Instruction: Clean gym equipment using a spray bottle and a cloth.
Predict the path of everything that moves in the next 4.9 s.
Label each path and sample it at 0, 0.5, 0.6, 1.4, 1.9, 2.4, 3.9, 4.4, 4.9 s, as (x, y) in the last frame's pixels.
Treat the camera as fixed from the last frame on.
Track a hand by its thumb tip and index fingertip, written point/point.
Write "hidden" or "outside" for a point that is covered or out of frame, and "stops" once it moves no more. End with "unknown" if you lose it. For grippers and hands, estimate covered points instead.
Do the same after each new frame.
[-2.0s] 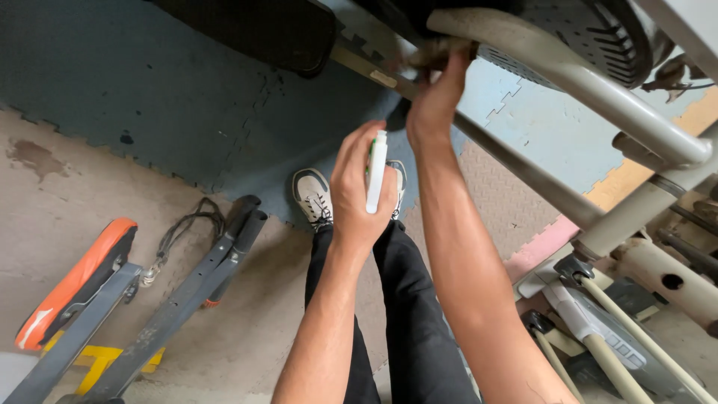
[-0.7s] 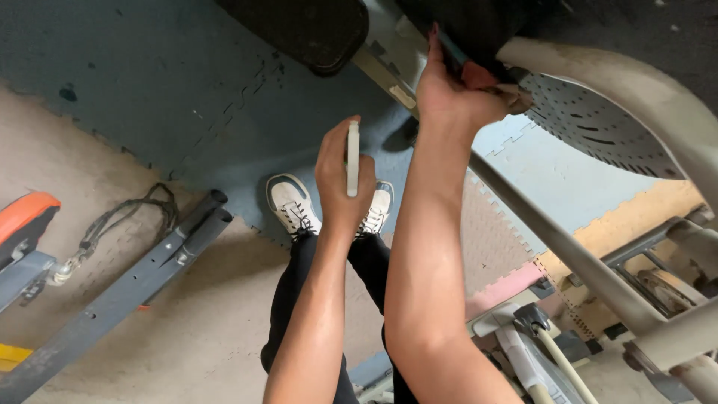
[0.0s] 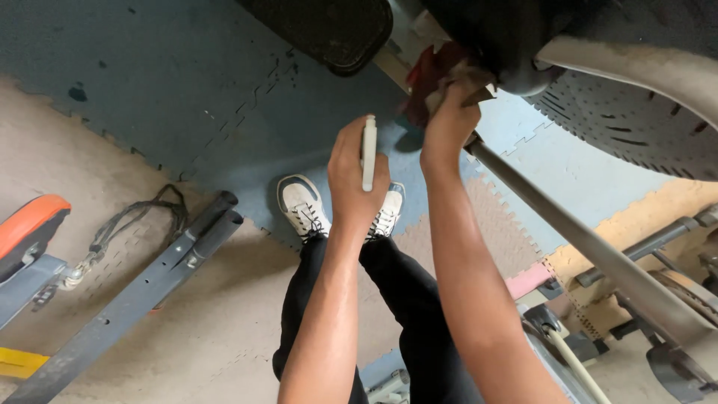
green spray bottle with white nozzle: (368, 157) (367, 158) (361, 154) (351, 143) (360, 149) (369, 145) (316, 208) (362, 212) (372, 231)
red and grey cloth: (444, 79) (392, 55) (387, 43) (401, 46) (444, 50) (420, 49) (458, 61) (594, 231) (523, 102)
left hand: (376, 156)/(368, 118) (375, 154)/(373, 113) (372, 152)/(369, 110) (358, 139)/(356, 97) (367, 145)/(369, 104) (376, 142)/(381, 102) (329, 194)/(334, 149) (382, 198)/(396, 132) (387, 216)/(406, 153)
right hand: (461, 82)/(449, 71) (387, 47)/(392, 37) (386, 41)/(386, 47) (414, 26)/(419, 19) (468, 48)/(457, 45) (443, 36)/(423, 19) (477, 92)/(474, 52) (545, 272)/(578, 206) (466, 84)/(479, 45)

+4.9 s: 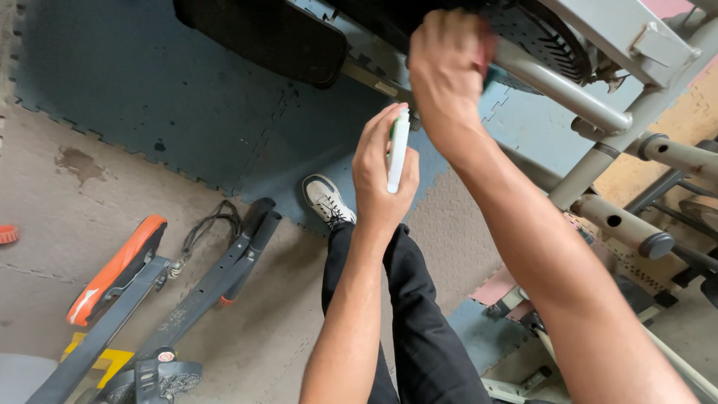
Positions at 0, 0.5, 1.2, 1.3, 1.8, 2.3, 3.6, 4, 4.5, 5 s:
green spray bottle with white nozzle: (396, 154) (421, 167) (451, 198) (465, 209) (476, 219) (454, 216) (423, 191) (423, 194) (448, 236) (514, 296)
red and grey cloth: (480, 54) (539, 104) (573, 167) (569, 184) (523, 164) (520, 168) (497, 149) (458, 127) (495, 189) (579, 277)
left hand: (402, 145)/(398, 107) (427, 156)/(432, 114) (455, 192)/(470, 157) (470, 202)/(486, 171) (481, 210)/(497, 184) (457, 211)/(466, 186) (427, 192)/(425, 166) (430, 191)/(428, 168) (452, 229)/(456, 208) (519, 290)/(536, 270)
right hand: (439, 59)/(438, 32) (537, 124)/(535, 78) (532, 187)/(530, 144) (528, 205)/(531, 169) (499, 164)/(492, 134) (501, 190)/(501, 159) (476, 148)/(481, 134) (442, 130)/(457, 121) (486, 204)/(489, 183) (588, 271)/(588, 251)

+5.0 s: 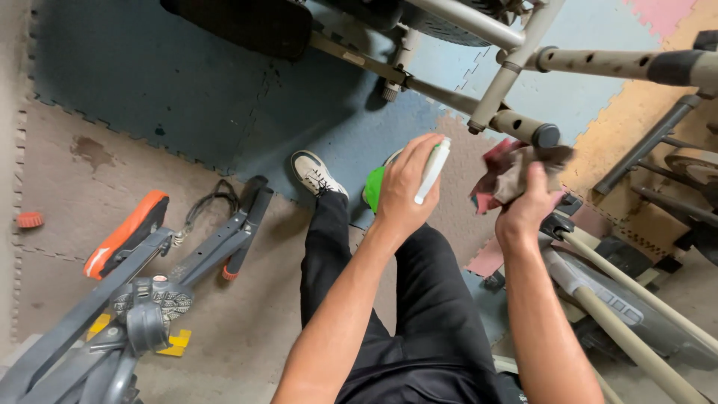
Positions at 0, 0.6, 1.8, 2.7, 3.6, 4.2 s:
green spray bottle with white nozzle: (427, 174) (419, 160) (292, 33) outside outside outside
red and grey cloth: (518, 174) (512, 55) outside outside outside outside
left hand: (434, 170)/(438, 138) (425, 152)/(434, 114) (299, 17)/outside outside outside outside
right hand: (523, 163)/(524, 146) (511, 74)/(516, 36) outside outside outside outside

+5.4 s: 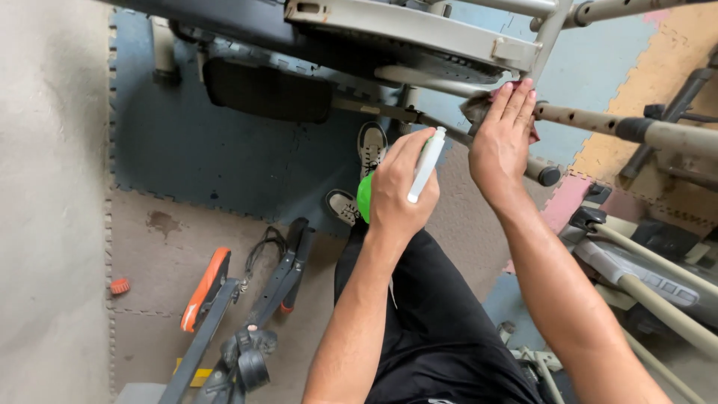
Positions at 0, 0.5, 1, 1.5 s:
green spray bottle with white nozzle: (421, 169) (434, 199) (463, 217) (481, 188)
red and grey cloth: (498, 110) (487, 137) (553, 154) (476, 111)
left hand: (426, 158)/(430, 131) (440, 189)/(444, 164) (464, 216)/(467, 180) (484, 177)/(483, 152)
right hand: (495, 131)/(514, 86) (458, 155)/(463, 136) (583, 152)/(548, 127) (510, 82)/(487, 87)

